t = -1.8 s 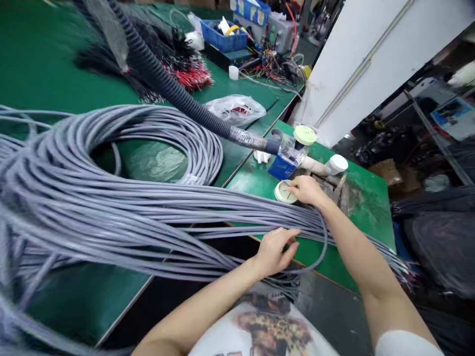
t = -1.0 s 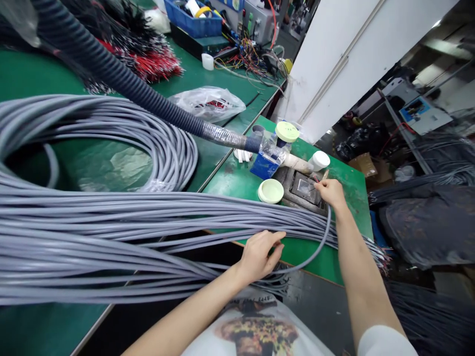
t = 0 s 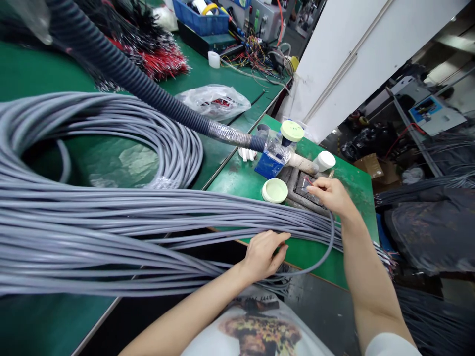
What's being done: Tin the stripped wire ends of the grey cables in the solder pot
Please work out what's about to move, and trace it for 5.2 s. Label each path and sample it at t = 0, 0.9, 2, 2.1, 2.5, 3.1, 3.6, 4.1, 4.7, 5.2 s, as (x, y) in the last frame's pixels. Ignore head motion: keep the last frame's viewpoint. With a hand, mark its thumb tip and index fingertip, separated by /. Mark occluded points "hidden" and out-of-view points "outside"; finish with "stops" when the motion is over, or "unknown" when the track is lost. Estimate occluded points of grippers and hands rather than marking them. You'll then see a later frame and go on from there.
grey cable with stripped ends: (330, 244) (326, 241) (325, 235) (331, 235) (328, 257) (314, 282) (310, 291) (308, 289) (307, 289) (301, 289)
left hand: (284, 248)/(291, 238) (284, 248)/(291, 238) (284, 248)/(290, 238) (284, 248)/(291, 238) (287, 245)/(292, 239) (299, 236)/(299, 240) (301, 248)/(303, 245) (298, 242)/(306, 242) (305, 259)/(299, 249) (295, 245)/(296, 243)
right hand: (309, 188)/(315, 197) (300, 183)/(306, 193) (317, 185)/(319, 191) (320, 185)/(322, 192) (320, 214)/(323, 228) (300, 246)/(297, 250) (310, 249)/(308, 222) (302, 250)/(306, 220) (304, 238)/(300, 253) (314, 252)/(311, 244)

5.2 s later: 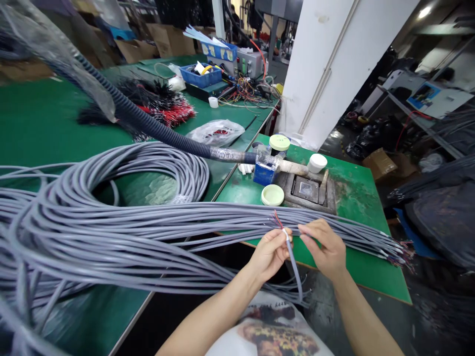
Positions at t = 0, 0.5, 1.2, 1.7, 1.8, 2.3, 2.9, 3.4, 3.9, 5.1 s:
grey cable with stripped ends: (295, 270) (306, 270) (303, 204) (295, 206) (295, 206) (322, 200) (313, 192) (344, 230) (287, 256) (284, 265)
left hand: (287, 233)/(289, 233) (285, 228)/(291, 225) (269, 235)/(272, 229) (270, 234)/(274, 230) (270, 234)/(274, 230) (268, 234)/(271, 230) (268, 232)/(272, 229) (274, 235)/(281, 233) (284, 236)/(279, 264) (282, 244)/(280, 270)
right hand: (304, 238)/(298, 229) (299, 238)/(290, 230) (281, 173)/(281, 180) (275, 175)/(279, 183) (275, 176)/(279, 184) (315, 171)/(313, 175) (315, 173)/(315, 178) (317, 196)/(311, 192) (300, 269)/(283, 265) (297, 277)/(279, 272)

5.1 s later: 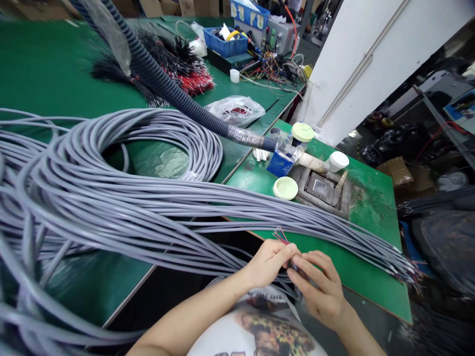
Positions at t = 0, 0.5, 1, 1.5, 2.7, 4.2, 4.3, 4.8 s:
grey cable with stripped ends: (294, 267) (301, 287) (300, 289) (298, 285) (294, 279) (301, 257) stops
left hand: (295, 245)/(287, 270) (301, 255)/(306, 280) (302, 250)/(301, 258) (292, 237)/(289, 237) (295, 234)/(289, 238) (294, 233)/(293, 237) (294, 233)/(292, 235) (291, 226)/(289, 226)
right hand: (305, 282)/(288, 274) (301, 276)/(282, 290) (293, 268)/(287, 282) (293, 261)/(287, 272) (292, 259)/(284, 270) (302, 250)/(297, 271) stops

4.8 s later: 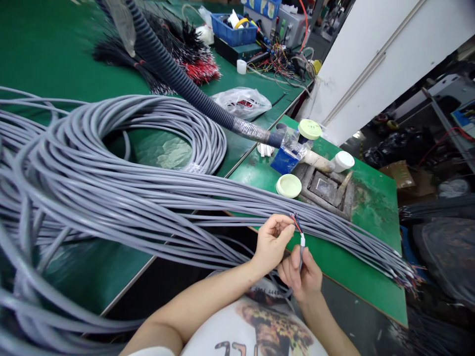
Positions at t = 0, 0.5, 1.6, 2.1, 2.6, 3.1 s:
grey cable with stripped ends: (301, 257) (303, 256) (303, 255) (300, 257) (299, 258) (308, 268)
left hand: (295, 225)/(292, 224) (293, 219)/(292, 222) (293, 222)/(292, 223) (295, 220)/(294, 220) (298, 224)/(298, 225) (308, 247)/(312, 246)
right hand: (303, 248)/(297, 267) (303, 246)/(299, 268) (305, 246)/(299, 269) (301, 248)/(293, 266) (301, 248)/(292, 265) (309, 237)/(304, 243)

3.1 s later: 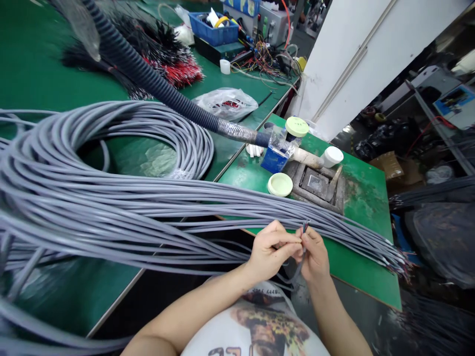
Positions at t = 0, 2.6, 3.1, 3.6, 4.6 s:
grey cable with stripped ends: (300, 265) (319, 232) (316, 231) outside hidden
left hand: (299, 245)/(303, 243) (264, 272)/(266, 242) (259, 272)/(262, 245) (271, 316)/(271, 302) (300, 260)/(294, 260)
right hand: (300, 234)/(296, 240) (322, 184)/(324, 185) (327, 184)/(329, 190) unknown

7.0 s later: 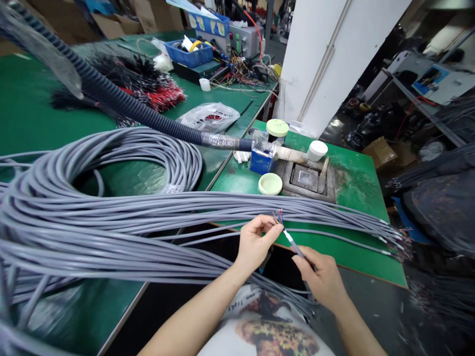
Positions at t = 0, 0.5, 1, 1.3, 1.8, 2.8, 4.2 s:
grey cable with stripped ends: (298, 251) (301, 260) (317, 229) (314, 223) (338, 220) stops
left hand: (283, 226)/(279, 229) (288, 232)/(286, 236) (286, 234)/(292, 226) stops
right hand: (296, 256)/(289, 248) (294, 231)/(293, 238) (280, 178)/(285, 186) (276, 179)/(278, 184) (312, 171)/(319, 180) (306, 175)/(314, 184) (313, 176)/(318, 183)

